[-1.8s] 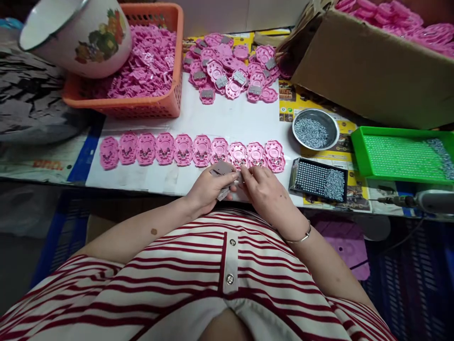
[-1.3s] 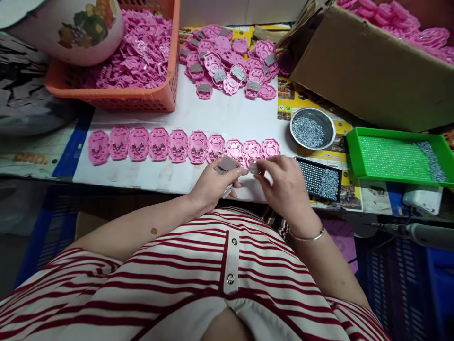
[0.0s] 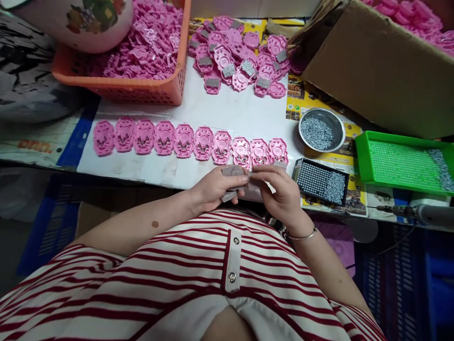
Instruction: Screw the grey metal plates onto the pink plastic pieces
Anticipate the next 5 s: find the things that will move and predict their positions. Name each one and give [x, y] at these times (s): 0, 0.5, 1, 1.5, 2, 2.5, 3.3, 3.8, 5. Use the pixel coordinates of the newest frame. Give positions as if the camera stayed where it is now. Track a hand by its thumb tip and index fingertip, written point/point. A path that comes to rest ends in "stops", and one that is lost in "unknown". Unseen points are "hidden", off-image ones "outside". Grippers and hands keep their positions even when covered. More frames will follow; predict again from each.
stack of grey metal plates: [231, 180] [231, 178] [234, 182] [227, 187] [225, 182] [225, 175] [219, 176] [219, 180] [204, 178]
grey metal plate: hidden hidden hidden hidden hidden [235, 172] [229, 174] [226, 176] [220, 177]
left hand: [255, 177]/[249, 177] [253, 175]/[247, 175] [254, 190]/[250, 181] [238, 162]/[245, 171] [235, 165]/[238, 169] [234, 162]/[235, 166] [221, 145]/[232, 163] [233, 157]/[233, 169] [224, 172]/[221, 172]
right hand: [263, 181]/[251, 178] [256, 176]/[256, 163] [254, 173]/[248, 160] [240, 184]/[236, 170] [248, 173]/[241, 169] [240, 181]/[241, 165] [236, 170]/[235, 156] [225, 180]/[229, 168] [223, 181]/[217, 169]

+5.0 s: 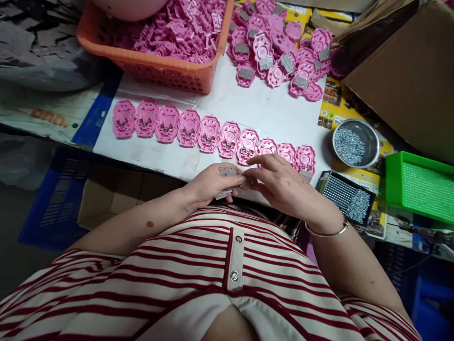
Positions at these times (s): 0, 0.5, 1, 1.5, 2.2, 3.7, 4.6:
stack of grey metal plates: [226, 180] [219, 170] [216, 174] [208, 164] [210, 167] [195, 159] [185, 155]
grey metal plate: [247, 184] hidden hidden hidden hidden [270, 159] [270, 159]
left hand: [249, 177]/[244, 176] [220, 134]/[234, 160] [228, 147]/[232, 163] [226, 158]/[219, 154] [230, 159]/[228, 162] [212, 144]/[207, 147] [203, 138]/[202, 144]
right hand: [247, 187]/[241, 172] [239, 163]/[235, 147] [230, 165]/[228, 160] [232, 175]/[230, 159] [226, 166]/[232, 157] [208, 163]/[219, 153] [203, 151]/[204, 140]

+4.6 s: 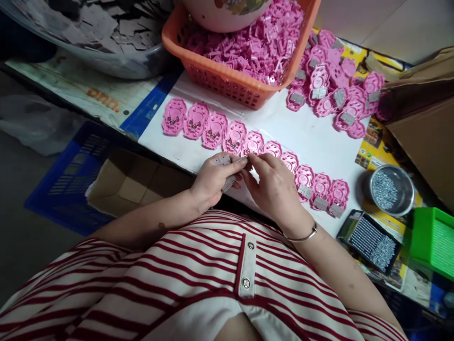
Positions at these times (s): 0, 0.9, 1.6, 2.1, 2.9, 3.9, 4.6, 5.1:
stack of grey metal plates: [226, 170] [220, 168] [215, 170] [213, 173] [208, 165] [197, 160] [191, 155] [195, 162]
grey metal plate: [249, 165] hidden hidden hidden hidden hidden hidden [261, 157]
grey metal plate: hidden [233, 162] [233, 162] [234, 165] [230, 145] [227, 142] hidden hidden
grey metal plate: hidden hidden hidden hidden hidden [221, 150] [221, 143] [215, 130]
left hand: [250, 159]/[243, 162] [237, 161]/[233, 163] [236, 160]/[234, 164] [235, 165]/[233, 171] [228, 161]/[222, 164] [205, 138]/[205, 149] [199, 136]/[198, 146] [209, 147]/[207, 157]
right hand: [243, 169]/[244, 157] [254, 158]/[253, 139] [230, 172]/[230, 153] [234, 168]/[237, 153] [233, 148]/[235, 134] [228, 155]/[222, 151] [221, 150]/[222, 139] [207, 149]/[209, 142]

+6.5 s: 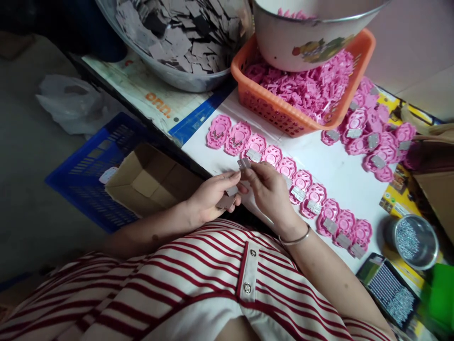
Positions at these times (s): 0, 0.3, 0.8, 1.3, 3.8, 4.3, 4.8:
stack of grey metal plates: [228, 196] [226, 196] [213, 178] [211, 179] hidden hidden hidden
grey metal plate: [357, 250] [357, 250] [357, 250] [357, 250] [357, 250] [332, 263] hidden
grey metal plate: [244, 164] [251, 154] [235, 138] [293, 211] stops
grey metal plate: hidden hidden hidden [223, 153] [225, 164] stops
pink plastic piece: [360, 236] [360, 236] [360, 236] [360, 236] [360, 236] [359, 270] [352, 278]
left hand: [240, 173]/[244, 179] [236, 173]/[244, 180] [208, 142]/[233, 158] [211, 138]/[231, 160] [335, 254]/[343, 245] [323, 261]/[337, 250] [322, 265]/[328, 258]
right hand: [242, 168]/[242, 176] [255, 152]/[254, 151] [240, 139]/[240, 136] [227, 155]/[227, 157] unknown

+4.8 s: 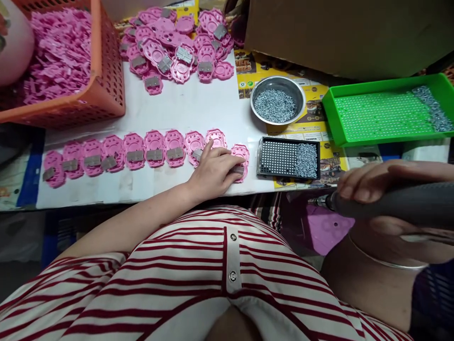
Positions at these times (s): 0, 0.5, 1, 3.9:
grey electric screwdriver: [401, 204] [381, 192] [359, 163] [332, 151]
right hand: [375, 210]/[370, 152] [349, 203]/[359, 160] [319, 149]/[319, 145] [276, 146]/[271, 160]

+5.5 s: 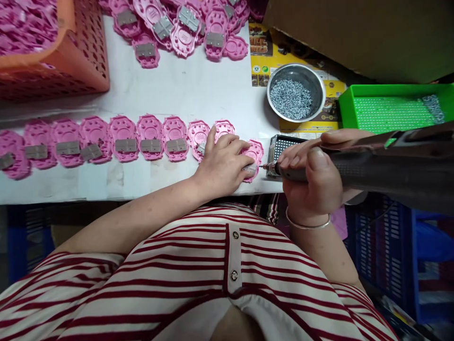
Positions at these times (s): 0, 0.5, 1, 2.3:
grey electric screwdriver: hidden [371, 162] [376, 159] [415, 204]
left hand: [251, 169]/[253, 165] [251, 168]/[253, 165] [252, 168]/[252, 165] [260, 177]/[262, 176]

